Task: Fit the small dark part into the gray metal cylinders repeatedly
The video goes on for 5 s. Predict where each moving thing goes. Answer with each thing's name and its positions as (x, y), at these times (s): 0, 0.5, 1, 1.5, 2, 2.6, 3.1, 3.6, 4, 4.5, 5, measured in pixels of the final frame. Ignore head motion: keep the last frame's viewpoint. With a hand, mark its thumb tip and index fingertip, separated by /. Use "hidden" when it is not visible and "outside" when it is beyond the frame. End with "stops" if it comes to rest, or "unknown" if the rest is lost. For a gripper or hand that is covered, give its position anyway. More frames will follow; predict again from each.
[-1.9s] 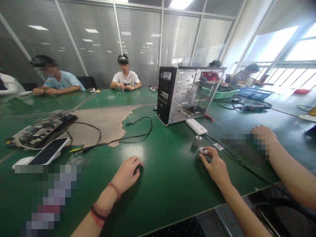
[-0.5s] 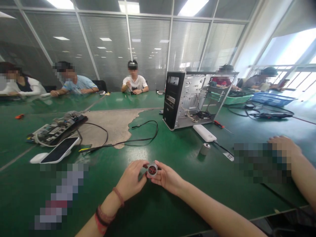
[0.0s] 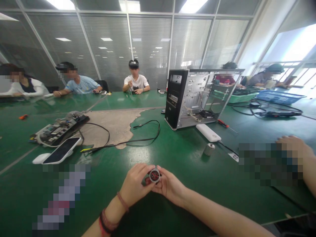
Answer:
left hand: (154, 179)/(156, 170) (155, 179)/(153, 173) (155, 178)/(154, 172) (154, 180)/(156, 169) (144, 172)/(150, 163) (153, 182)/(156, 171) (154, 180)/(156, 170) (154, 182)/(156, 175) (154, 180)/(154, 176) stops
right hand: (157, 166)/(149, 177) (155, 168)/(148, 179) (156, 168)/(149, 178) (159, 167)/(156, 170) (158, 173)/(156, 165) (155, 181)/(152, 170) (155, 181)/(152, 168) (156, 182)/(153, 169) (156, 175)/(151, 173) (159, 168)/(157, 168) (162, 173)/(160, 174)

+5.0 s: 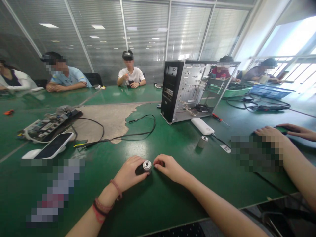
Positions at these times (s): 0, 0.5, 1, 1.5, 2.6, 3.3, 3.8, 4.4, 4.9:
gray metal cylinder: (147, 166) (147, 166) (147, 167) (146, 171) (146, 171) (181, 152) (212, 153) stops
small dark metal part: (154, 165) (155, 168) (155, 168) (155, 168) (155, 168) (155, 168) (155, 168) (155, 168) (170, 158)
left hand: (149, 173)/(148, 168) (146, 173)/(148, 168) (138, 170)/(147, 166) (135, 167)/(144, 165) stops
right hand: (157, 166)/(154, 167) (155, 172)/(152, 163) (148, 176)/(147, 164) (147, 179)/(144, 168) (145, 180)/(145, 169) (184, 153)/(184, 147) (211, 154)/(213, 148) (172, 166)/(167, 159) (173, 160)/(171, 160)

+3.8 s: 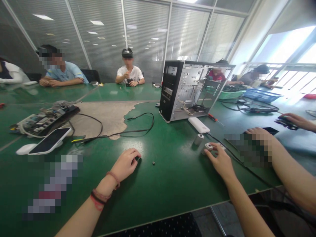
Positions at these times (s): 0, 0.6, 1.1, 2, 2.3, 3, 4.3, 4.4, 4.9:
gray metal cylinder: (198, 140) (198, 140) (198, 140) (198, 140) (198, 140) (198, 138) (151, 160) stops
small dark metal part: (154, 163) (154, 163) (168, 153) (208, 144) hidden hidden hidden hidden hidden
right hand: (206, 151)/(208, 145) (170, 160)/(166, 154) (171, 155)/(169, 154) (211, 146)/(208, 144) (206, 140)/(205, 134) (198, 137)/(200, 135) (152, 153)/(147, 158) stops

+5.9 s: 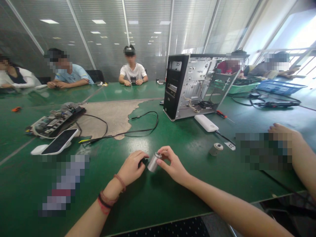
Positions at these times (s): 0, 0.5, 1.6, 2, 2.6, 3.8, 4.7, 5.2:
gray metal cylinder: (155, 162) (155, 161) (151, 164) (150, 164) (150, 164) (149, 163) (196, 136) (206, 139)
small dark metal part: hidden hidden hidden (150, 160) (159, 157) hidden (158, 166) (158, 166)
left hand: (142, 164)/(151, 160) (153, 171)/(154, 158) (153, 171)/(152, 168) (154, 171)/(153, 167) (153, 171)/(151, 167) (140, 161)/(144, 160) stops
right hand: (158, 161)/(159, 155) (155, 168)/(155, 158) (158, 161)/(154, 157) (153, 164)/(150, 162) (160, 158)/(159, 159) (149, 170)/(148, 159) (193, 136)/(196, 133) (204, 139)/(207, 135)

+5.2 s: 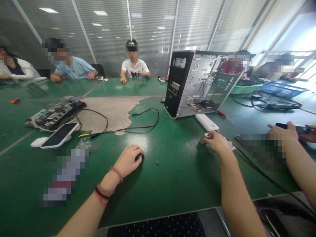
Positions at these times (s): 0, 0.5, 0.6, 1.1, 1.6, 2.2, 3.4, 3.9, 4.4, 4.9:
gray metal cylinder: (215, 149) (215, 149) (215, 149) (215, 149) (215, 149) (215, 149) (217, 150) (171, 150) (153, 158) (158, 154)
small dark metal part: (157, 163) (157, 163) (156, 162) (178, 136) (209, 132) (206, 134) hidden hidden hidden hidden
right hand: (204, 138)/(207, 134) (157, 167)/(155, 163) (158, 165)/(156, 164) (181, 138)/(179, 138) (211, 134)/(209, 133) (208, 135)/(207, 135) (214, 151)/(220, 142) (176, 147)/(177, 139) (156, 152)/(154, 151) (159, 147)/(154, 152)

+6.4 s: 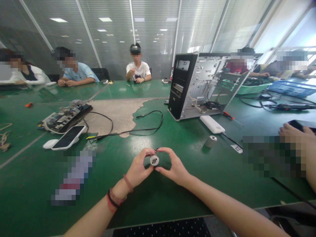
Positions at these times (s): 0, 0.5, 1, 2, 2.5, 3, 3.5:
gray metal cylinder: (155, 161) (155, 160) (151, 153) (155, 160) stops
small dark metal part: hidden hidden hidden (156, 157) (156, 157) (160, 163) (161, 165)
right hand: (157, 169)/(159, 151) (158, 168)/(159, 152) (159, 166)/(159, 152) (158, 160)/(156, 158) (158, 157)/(156, 157) (161, 163)/(160, 164) (165, 157)/(161, 156)

